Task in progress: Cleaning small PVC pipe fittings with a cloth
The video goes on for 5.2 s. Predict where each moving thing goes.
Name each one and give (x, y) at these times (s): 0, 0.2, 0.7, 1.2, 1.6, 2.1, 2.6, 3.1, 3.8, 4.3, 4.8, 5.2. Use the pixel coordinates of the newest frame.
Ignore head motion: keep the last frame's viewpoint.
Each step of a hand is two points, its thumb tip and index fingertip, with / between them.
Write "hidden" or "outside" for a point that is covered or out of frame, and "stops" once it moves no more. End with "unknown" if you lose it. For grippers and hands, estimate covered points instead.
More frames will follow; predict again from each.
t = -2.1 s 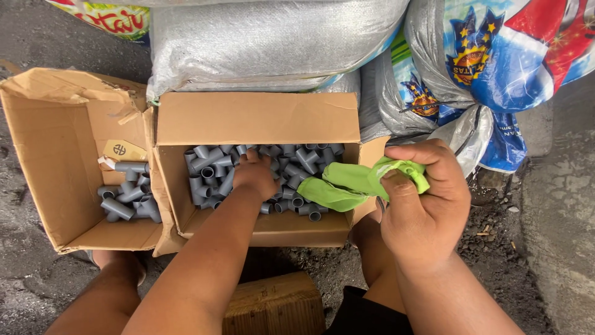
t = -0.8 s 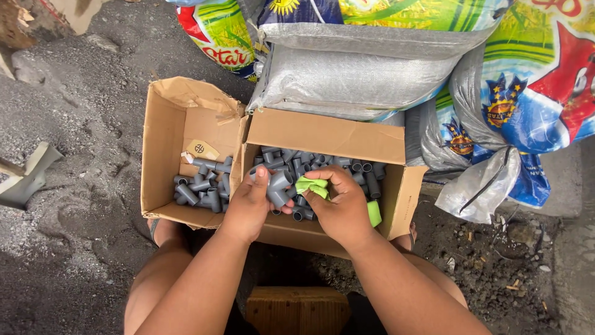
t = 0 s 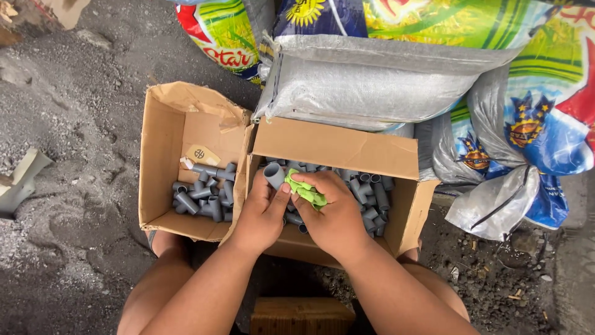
green cloth: (306, 191) (304, 191) (319, 198) (319, 201) (317, 199) (308, 197) (308, 191) (308, 189) (307, 199) stops
grey PVC tee fitting: (276, 178) (275, 179) (295, 177) (293, 176) (288, 178) (274, 178) (283, 181) (285, 179) (293, 186) (287, 182) (284, 182) (293, 182)
left hand: (283, 187)/(284, 177) (282, 187)/(284, 172) (307, 189)/(300, 171) (306, 191)/(297, 170) (306, 199)/(294, 174) (296, 192)/(282, 176) (287, 186)/(293, 181) (287, 182)/(294, 178) (295, 191)/(299, 187) (297, 190)/(291, 175) (291, 185)/(287, 177) (292, 182)/(296, 187)
right hand: (299, 193)/(296, 174) (299, 195)/(296, 176) (320, 201)/(322, 184) (321, 186)/(325, 183) (322, 188)/(330, 183) (306, 195)/(315, 189) (307, 191)/(303, 176) (302, 195)/(302, 171) (298, 211)/(303, 194) (296, 202)/(306, 166) (302, 200)/(302, 184) (308, 200)/(306, 189)

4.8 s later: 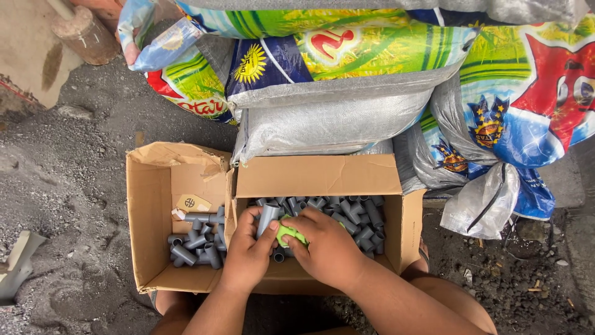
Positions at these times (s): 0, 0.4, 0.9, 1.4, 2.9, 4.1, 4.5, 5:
green cloth: (290, 235) (294, 233) (291, 236) (302, 233) (292, 240) (301, 225) (298, 228) (296, 230)
grey PVC tee fitting: (269, 221) (277, 220) (280, 215) (275, 220) (257, 213) (278, 217) stops
left hand: (275, 223)/(271, 215) (274, 221)/(281, 224) (274, 221)/(284, 208) (282, 227)/(278, 206) (277, 227)/(263, 208) (277, 227)/(286, 210) (282, 235)/(286, 217) (283, 235)/(286, 213)
right hand: (286, 238)/(284, 221) (292, 237)/(289, 226) (287, 239)/(284, 230) (291, 238)/(287, 229) (282, 246)/(282, 228) (297, 225)/(292, 212) (293, 224)/(291, 213) (290, 234)/(287, 221)

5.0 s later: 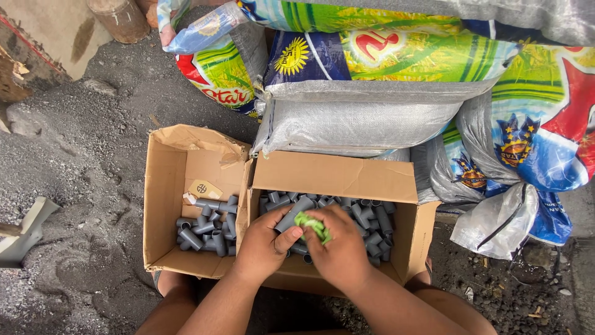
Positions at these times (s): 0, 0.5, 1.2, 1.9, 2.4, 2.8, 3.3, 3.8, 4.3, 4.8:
green cloth: (312, 225) (311, 235) (316, 219) (319, 217) (313, 225) (305, 233) (300, 235) (293, 244) (302, 234) (308, 229)
grey PVC tee fitting: (294, 214) (295, 215) (293, 214) (295, 217) (295, 216) (288, 217) (282, 232) (279, 237) (283, 241) (287, 237)
left hand: (300, 228)/(302, 207) (297, 226)/(302, 208) (304, 230)/(295, 198) (310, 239)/(297, 198) (307, 233)/(297, 198) (285, 214)/(282, 200) (272, 205)/(272, 224) (281, 199)/(295, 218) (289, 198)/(299, 225) (285, 201)/(297, 228)
right hand: (306, 228)/(304, 215) (299, 235)/(298, 225) (309, 219)/(308, 207) (316, 216)/(312, 202) (311, 224)/(303, 212) (305, 231)/(296, 219) (297, 236)/(291, 225) (290, 244)/(283, 234) (301, 233)/(295, 226) (305, 231)/(301, 219)

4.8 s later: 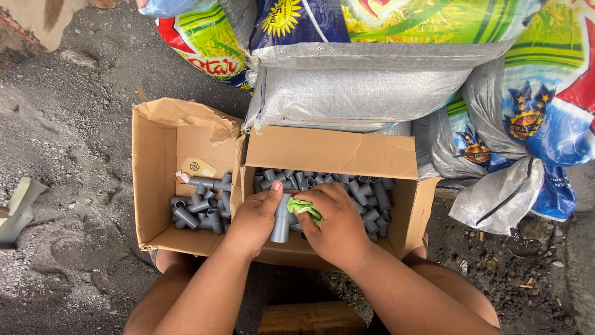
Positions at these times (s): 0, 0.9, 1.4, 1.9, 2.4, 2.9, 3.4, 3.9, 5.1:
left hand: (279, 181)/(292, 207) (287, 192)/(291, 184) (295, 200)/(290, 192) (286, 192)/(286, 193) (284, 189)/(285, 194) (282, 187)/(285, 199) (284, 188)/(285, 197) stops
right hand: (301, 211)/(296, 198) (303, 215)/(295, 200) (302, 213)/(293, 207) (297, 221)/(290, 208) (290, 217)/(288, 207) (286, 215)/(285, 209) (287, 217)/(286, 212) (289, 219)/(286, 214) (283, 226)/(281, 219)

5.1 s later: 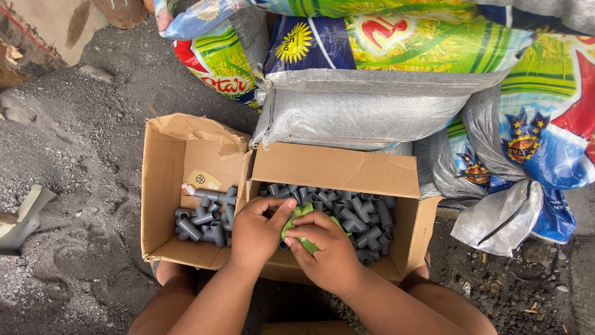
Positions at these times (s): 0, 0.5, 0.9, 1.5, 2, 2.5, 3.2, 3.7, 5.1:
grey PVC tee fitting: (284, 234) (283, 233) (285, 232) (283, 233) (286, 235) (289, 237) (293, 237) (292, 238) (281, 219)
left hand: (291, 202)/(290, 207) (290, 201)/(288, 206) (290, 201)/(289, 206) (289, 199)/(288, 206) (288, 198)/(288, 205) (294, 200)/(293, 209) (300, 203)/(298, 211) (299, 204)/(295, 210) (279, 208)/(267, 213)
right hand: (287, 238)/(286, 232) (286, 238)/(284, 233) (292, 232)/(288, 225) (286, 240)/(283, 234) (288, 241)/(286, 227) (310, 237)/(293, 219) (306, 240)/(297, 226) (304, 238)/(296, 227) (307, 223)/(299, 210)

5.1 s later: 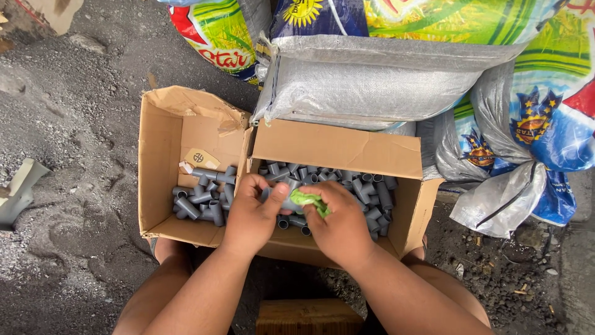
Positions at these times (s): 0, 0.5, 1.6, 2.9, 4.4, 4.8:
green cloth: (308, 199) (319, 195) (319, 195) (317, 206) (311, 209) (307, 203)
grey PVC tee fitting: (283, 197) (290, 187) (298, 186) (293, 189) (275, 183) (269, 181)
left hand: (281, 185)/(269, 191) (293, 201)/(276, 187) (279, 179)/(296, 213) (300, 206)/(304, 212) (277, 200)/(280, 206) (272, 196)/(278, 200)
right hand: (310, 201)/(302, 187) (320, 197)/(315, 182) (322, 192)/(317, 177) (316, 211)/(309, 192) outside/(409, 308) (317, 210)/(324, 165)

